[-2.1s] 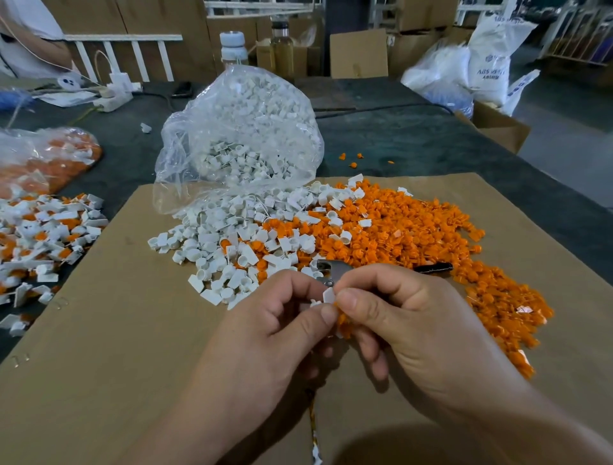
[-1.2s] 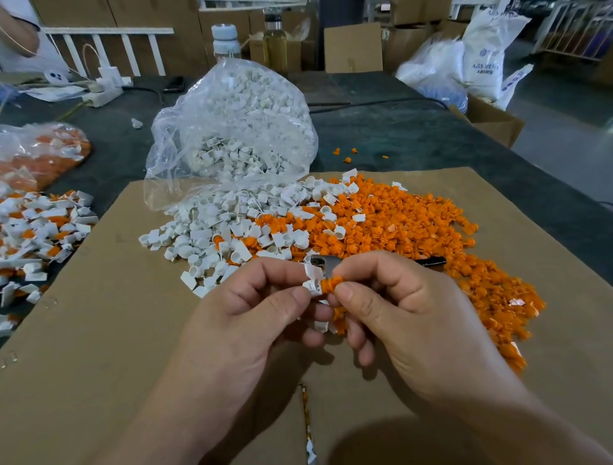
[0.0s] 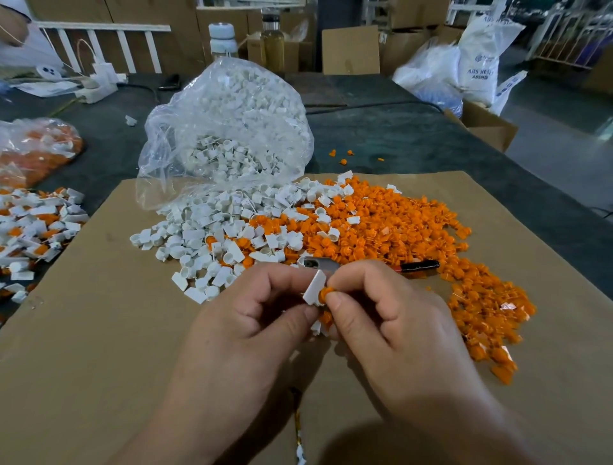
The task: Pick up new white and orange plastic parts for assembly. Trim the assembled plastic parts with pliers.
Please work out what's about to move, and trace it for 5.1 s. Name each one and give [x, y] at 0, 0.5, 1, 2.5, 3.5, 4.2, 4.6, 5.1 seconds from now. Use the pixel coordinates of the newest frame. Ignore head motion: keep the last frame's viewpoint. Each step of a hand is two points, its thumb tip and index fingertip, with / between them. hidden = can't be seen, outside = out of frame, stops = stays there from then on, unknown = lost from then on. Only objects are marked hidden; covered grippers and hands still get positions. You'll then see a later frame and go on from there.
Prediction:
pliers with red and black handles: [330, 266] [330, 266] [330, 266] [338, 281] [346, 258] [326, 295] [329, 300] [331, 304]
white plastic part: [314, 288] [309, 296] [306, 295] [271, 273] [263, 263] [271, 266] [282, 272] [285, 274]
orange plastic part: [326, 294] [318, 302] [315, 304] [280, 280] [271, 271] [280, 278] [290, 281] [293, 284]
left hand: [315, 312]/[323, 282] [325, 318]/[315, 297] [320, 317]/[308, 315] [295, 317]/[267, 291] [275, 291]/[259, 285] [276, 299]/[269, 285] [285, 297]/[279, 290] [284, 297]/[283, 291]
right hand: [327, 297]/[322, 295] [320, 303]/[317, 306] [316, 307]/[310, 310] [357, 322]/[346, 269] [373, 301]/[356, 268] [358, 331]/[332, 292] [335, 333]/[340, 310] [335, 332]/[356, 323]

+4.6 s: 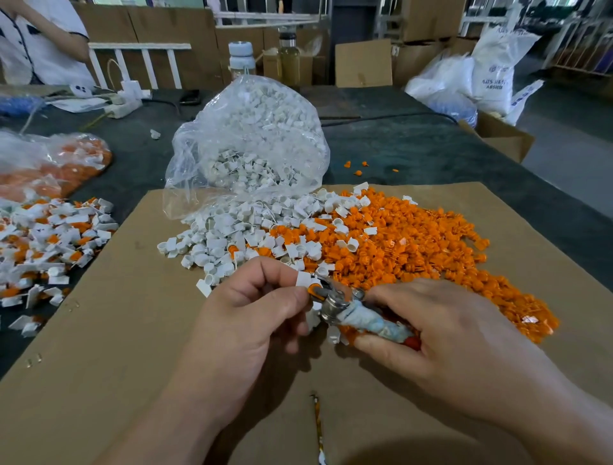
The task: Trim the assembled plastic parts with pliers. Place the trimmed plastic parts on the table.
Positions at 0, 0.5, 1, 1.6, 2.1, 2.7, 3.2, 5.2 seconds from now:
pliers with red and black handles: [354, 309] [357, 312] [358, 291] [354, 279] stops
white plastic part: [306, 281] [308, 282] [292, 276] [338, 307] [341, 315] [348, 315] [355, 327] hidden
orange plastic part: [313, 290] [316, 292] [301, 283] hidden hidden hidden hidden hidden
left hand: [309, 305]/[301, 298] [307, 305]/[305, 299] [292, 289]/[291, 294] [339, 313]/[340, 314] [335, 299]/[339, 324] [363, 310]/[351, 300] [354, 321]/[352, 311] [250, 353]/[235, 312]
right hand: [358, 341]/[359, 319] [358, 340]/[375, 332] [361, 320]/[373, 293] [349, 302]/[354, 312] [345, 323]/[346, 333] [352, 300]/[348, 319] [347, 317]/[364, 352] [306, 349]/[318, 306]

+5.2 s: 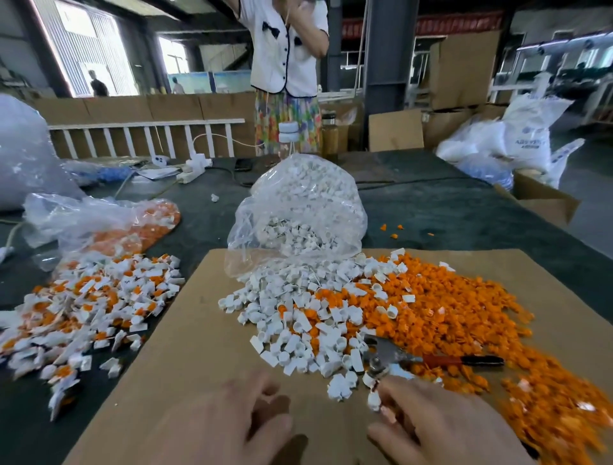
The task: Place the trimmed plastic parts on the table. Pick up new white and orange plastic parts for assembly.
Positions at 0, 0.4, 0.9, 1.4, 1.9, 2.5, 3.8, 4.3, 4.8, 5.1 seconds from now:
orange plastic part: hidden hidden hidden [386, 368] [382, 368] [378, 369] [396, 381] [372, 403] [379, 379] [389, 362]
left hand: [303, 413]/[287, 370] [367, 404]/[326, 363] [369, 399]/[367, 395] [367, 387]/[363, 371] [377, 383]/[381, 364] [367, 376]/[380, 383] [299, 343]/[300, 332] [306, 360]/[298, 363] [325, 372]/[319, 381] [348, 354]/[347, 357]
right hand: [353, 414]/[363, 372] [342, 414]/[354, 367] [362, 390]/[366, 366] [378, 375]/[379, 363] [379, 380]/[372, 356] [373, 382]/[370, 349] [390, 395]/[381, 385] [366, 411]/[371, 407] [373, 383]/[365, 370] [383, 366]/[373, 343]

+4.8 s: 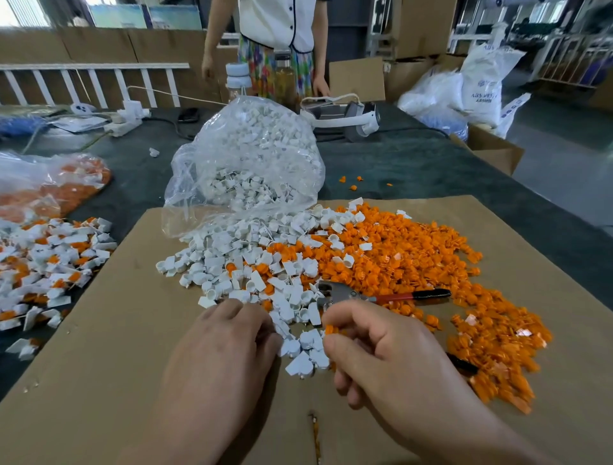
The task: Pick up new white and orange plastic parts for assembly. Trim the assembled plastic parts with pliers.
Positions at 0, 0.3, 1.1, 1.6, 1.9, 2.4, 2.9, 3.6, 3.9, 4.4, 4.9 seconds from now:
pliers with red and black handles: [352, 296] [352, 296] [352, 296] [352, 296] [352, 296] [352, 296] [352, 296] [357, 311] [359, 306] [339, 307] [338, 311]
white plastic part: hidden [300, 311] [329, 333] [332, 332] [333, 332] [320, 341] [308, 326] [286, 310] [283, 307] [269, 295] [269, 294]
orange plastic part: [331, 330] [342, 312] [335, 318] [335, 318] [338, 317] [326, 330] [321, 330] [300, 312] [297, 308] [284, 296] [285, 295]
left hand: [278, 329]/[271, 338] [298, 307]/[298, 310] [328, 333]/[321, 315] [340, 344]/[330, 330] [343, 332]/[336, 325] [311, 338]/[323, 330] [326, 334]/[323, 319] [307, 331]/[295, 312] [304, 326]/[291, 307] [287, 317]/[280, 298] [285, 312]/[281, 296]
right hand: [325, 334]/[316, 322] [335, 317]/[325, 294] [341, 321]/[331, 317] [334, 323]/[327, 320] [339, 326]/[335, 322] [324, 333]/[326, 341] [328, 336]/[312, 328] [368, 344]/[367, 279] [374, 326]/[371, 288] [369, 350]/[346, 303] [371, 352]/[346, 300]

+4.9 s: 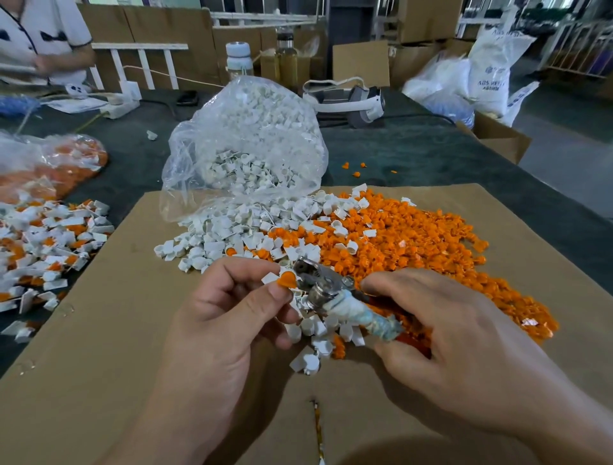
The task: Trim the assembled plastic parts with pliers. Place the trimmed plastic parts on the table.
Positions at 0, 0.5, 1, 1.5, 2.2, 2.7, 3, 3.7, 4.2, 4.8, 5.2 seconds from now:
pliers with red and black handles: [343, 296] [338, 304] [339, 299] [347, 305] [352, 313] [350, 299] [353, 301] [353, 291] stops
white plastic part: [271, 278] [272, 279] [273, 279] [286, 284] [295, 289] [291, 303] [301, 311] [341, 333] [337, 324] [336, 332] [138, 238]
orange plastic part: [287, 279] [289, 280] [289, 280] [300, 285] [308, 294] [305, 306] [314, 314] hidden hidden hidden [150, 231]
left hand: [288, 296]/[284, 280] [290, 298]/[282, 277] [288, 297]/[284, 281] [293, 298]/[292, 285] [295, 301]/[300, 292] [297, 307]/[300, 302] [310, 308]/[311, 297] [338, 329]/[337, 331] [331, 319]/[331, 327] [336, 313]/[332, 330] [148, 234]/[182, 232]
right hand: [376, 339]/[351, 286] [373, 344]/[347, 290] [373, 341]/[349, 288] [367, 337]/[357, 304] [363, 337]/[375, 344] [355, 335]/[372, 292] [341, 327]/[352, 296] [342, 315]/[350, 350] [338, 322]/[345, 350] [335, 325]/[344, 361] [327, 356]/[338, 362]

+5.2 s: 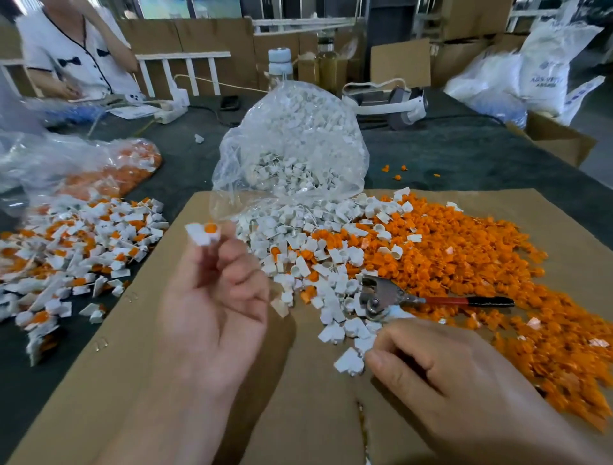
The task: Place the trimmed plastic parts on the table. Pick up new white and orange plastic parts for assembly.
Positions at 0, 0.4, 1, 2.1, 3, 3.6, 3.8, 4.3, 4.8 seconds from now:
white plastic part: hidden hidden [358, 359] [370, 304] [376, 306] [372, 312] [378, 314] [381, 324] [383, 330]
orange plastic part: hidden hidden hidden [405, 303] [389, 318] [382, 324] [388, 328] [383, 338] [387, 346]
left hand: [208, 231]/[238, 230] [204, 237]/[245, 250] [376, 374]/[352, 344] [373, 335]/[364, 314] [387, 349]/[375, 315] [386, 338]/[377, 305] [393, 344]/[380, 312] [382, 337]/[386, 330] [384, 355]/[371, 342]
right hand: [380, 359]/[385, 366] [356, 359]/[370, 344] [377, 343]/[379, 347] [402, 309]/[396, 290] [390, 328]/[386, 317] [390, 331]/[374, 328] [395, 322]/[391, 307] [389, 331]/[368, 317] [389, 330]/[377, 340]

